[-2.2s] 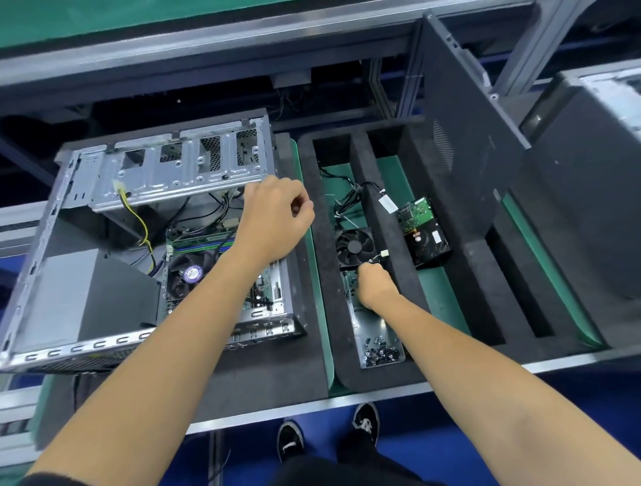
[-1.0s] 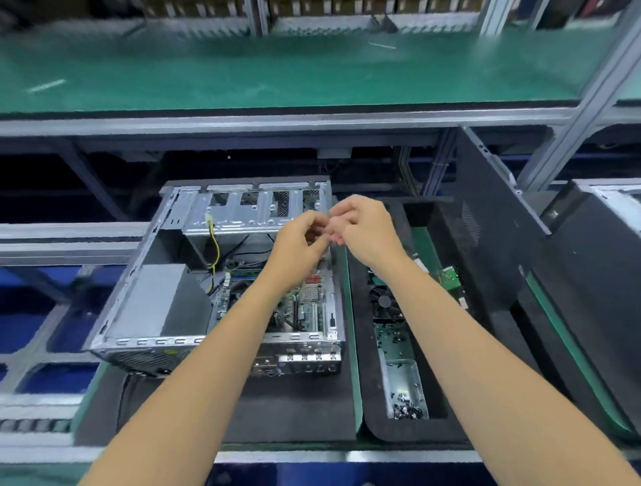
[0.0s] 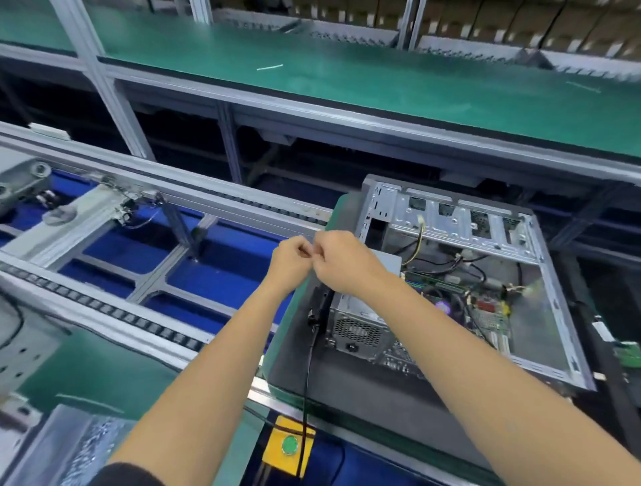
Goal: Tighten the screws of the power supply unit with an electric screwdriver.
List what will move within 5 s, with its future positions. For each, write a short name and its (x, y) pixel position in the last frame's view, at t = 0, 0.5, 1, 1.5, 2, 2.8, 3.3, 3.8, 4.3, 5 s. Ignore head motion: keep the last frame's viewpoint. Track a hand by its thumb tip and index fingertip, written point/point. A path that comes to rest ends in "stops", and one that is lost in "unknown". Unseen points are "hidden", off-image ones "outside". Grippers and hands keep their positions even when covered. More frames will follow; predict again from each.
black electric screwdriver: (320, 301) (320, 301) (326, 290) (306, 258) (347, 229) (396, 275) (404, 284) (410, 286) (417, 287) (426, 299)
small silver screw: hidden hidden hidden hidden hidden (353, 206) (353, 217) (361, 219) (374, 218) hidden
left hand: (308, 262)/(309, 261) (307, 284)/(308, 294) (321, 285)/(317, 297) (306, 255)/(295, 272) (332, 219)/(329, 237) (347, 201)/(349, 208) (348, 210)/(362, 207) (361, 213)/(364, 213) (374, 209)/(380, 216) (383, 246)/(378, 255)
right hand: (321, 252)/(319, 257) (331, 250)/(328, 257) (341, 247)/(337, 256) (327, 240)/(326, 244) (323, 197)/(324, 215) (370, 266)/(373, 265) (380, 281)/(383, 284) (388, 284)/(391, 282) (393, 284)/(396, 281) (403, 287)/(408, 293)

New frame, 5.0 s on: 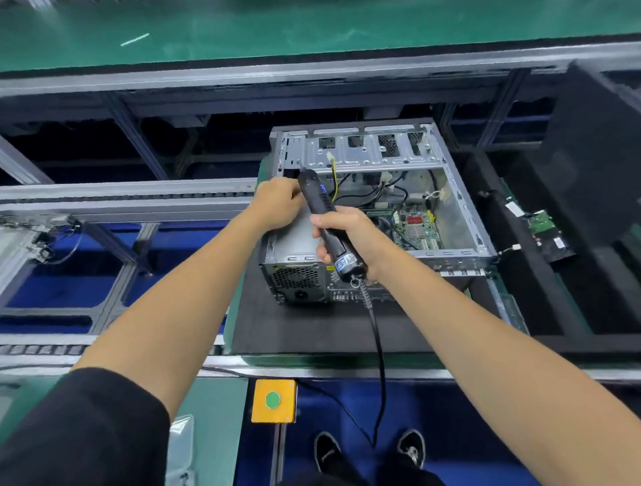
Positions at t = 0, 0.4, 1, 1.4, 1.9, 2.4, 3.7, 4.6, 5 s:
black electric screwdriver: (330, 224) (334, 248) (331, 351) (317, 377) (316, 370) (311, 374) (286, 378) stops
small silver screw: hidden hidden (291, 271) (272, 289) (276, 287) (273, 287) hidden hidden hidden
left hand: (296, 192)/(295, 202) (291, 197)/(299, 195) (274, 198)/(293, 191) (304, 197)/(301, 206) (306, 198)/(298, 204) (301, 195)/(301, 198) stops
right hand: (309, 221)/(318, 226) (315, 251)/(323, 250) (308, 370)/(316, 316) (290, 397)/(301, 370) (290, 390)/(299, 359) (285, 391)/(293, 364) (255, 382)/(274, 371) stops

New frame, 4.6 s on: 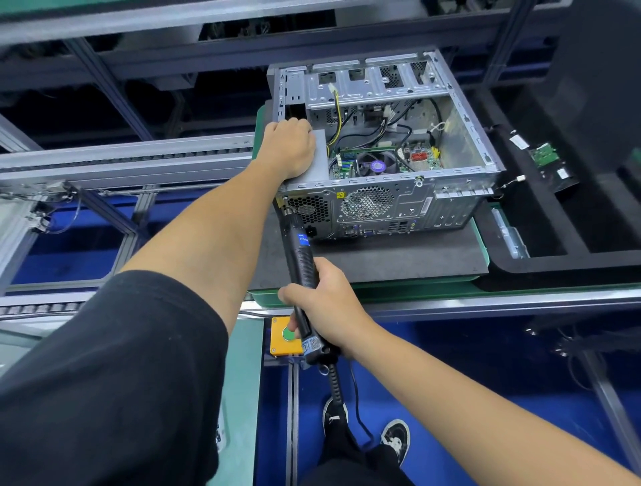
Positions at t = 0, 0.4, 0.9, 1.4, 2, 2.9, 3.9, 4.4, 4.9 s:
black electric screwdriver: (306, 286) (305, 285) (292, 289) (295, 287) (301, 287) (288, 287) (293, 286) stops
right hand: (282, 291)/(295, 280) (279, 292)/(294, 279) (267, 296)/(279, 280) (274, 296)/(282, 282) (276, 282)/(286, 278) (254, 281)/(266, 278) (272, 280)/(271, 265) (277, 303)/(270, 273) (308, 326)/(270, 272)

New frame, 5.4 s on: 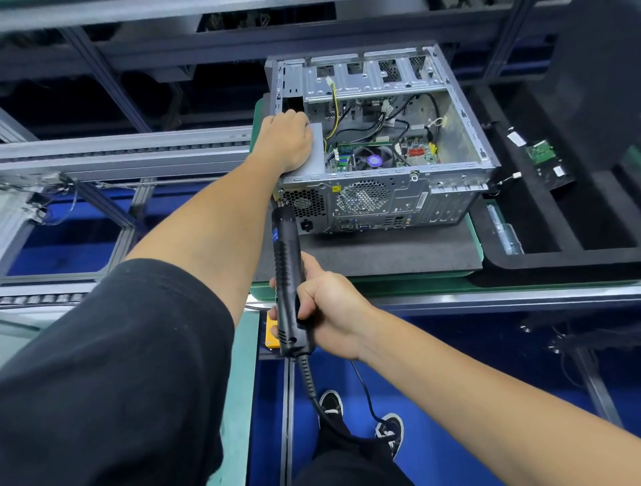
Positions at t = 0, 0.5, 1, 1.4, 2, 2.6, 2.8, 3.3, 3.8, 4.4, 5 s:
right hand: (302, 317)/(265, 261) (306, 314)/(265, 256) (250, 286)/(276, 269) (268, 262)/(269, 274) (255, 286)/(274, 271) (262, 289)/(275, 272) (262, 287)/(275, 272) (259, 290)/(279, 272) (268, 292)/(279, 272) (258, 287)/(279, 268) (264, 285)/(278, 267)

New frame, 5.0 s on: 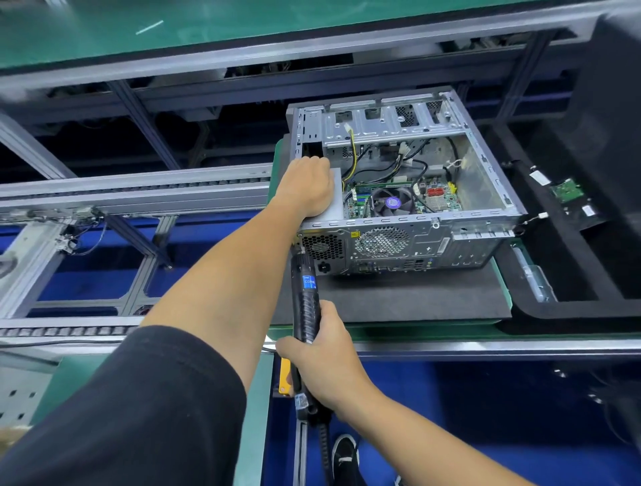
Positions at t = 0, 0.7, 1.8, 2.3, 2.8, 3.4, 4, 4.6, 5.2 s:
black electric screwdriver: (306, 333) (302, 345) (495, 136) (624, 138) (589, 216) (599, 210) (601, 213) (598, 213) (604, 178)
left hand: (326, 163)/(318, 176) (324, 163)/(320, 171) (443, 127)/(453, 134) (553, 167)/(549, 178) (525, 251)/(521, 245) (526, 240)/(518, 239) (532, 236)/(529, 241) (530, 236)/(525, 241) (534, 175)/(547, 171)
right hand: (281, 339)/(295, 319) (275, 359)/(293, 329) (463, 137)/(473, 128) (596, 148)/(604, 135) (569, 215)/(573, 213) (580, 209)/(582, 206) (583, 212)/(583, 209) (578, 213)/(583, 211) (579, 179)/(586, 177)

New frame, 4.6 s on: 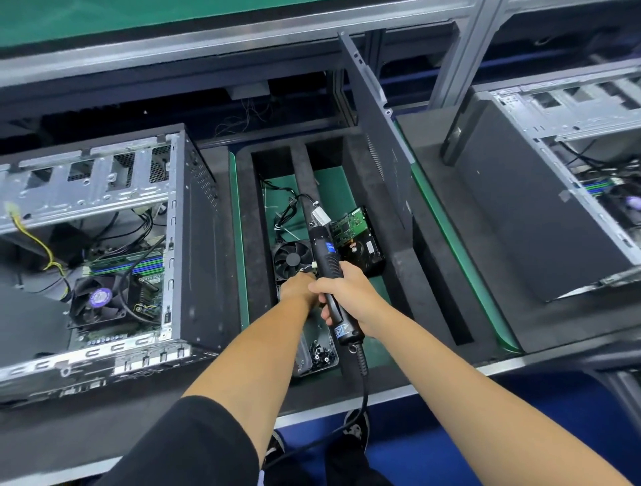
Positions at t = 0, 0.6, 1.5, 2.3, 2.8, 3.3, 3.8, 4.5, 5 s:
black electric screwdriver: (333, 282) (316, 251) (181, 271) outside outside outside outside outside outside
small silver screw: hidden hidden (129, 177) outside outside outside outside outside outside
left hand: (310, 289)/(312, 291) (278, 235)/(275, 238) (129, 172)/(120, 160) outside outside outside outside outside outside
right hand: (310, 286)/(321, 279) (290, 256)/(300, 250) (135, 287)/(152, 257) outside outside outside outside outside outside

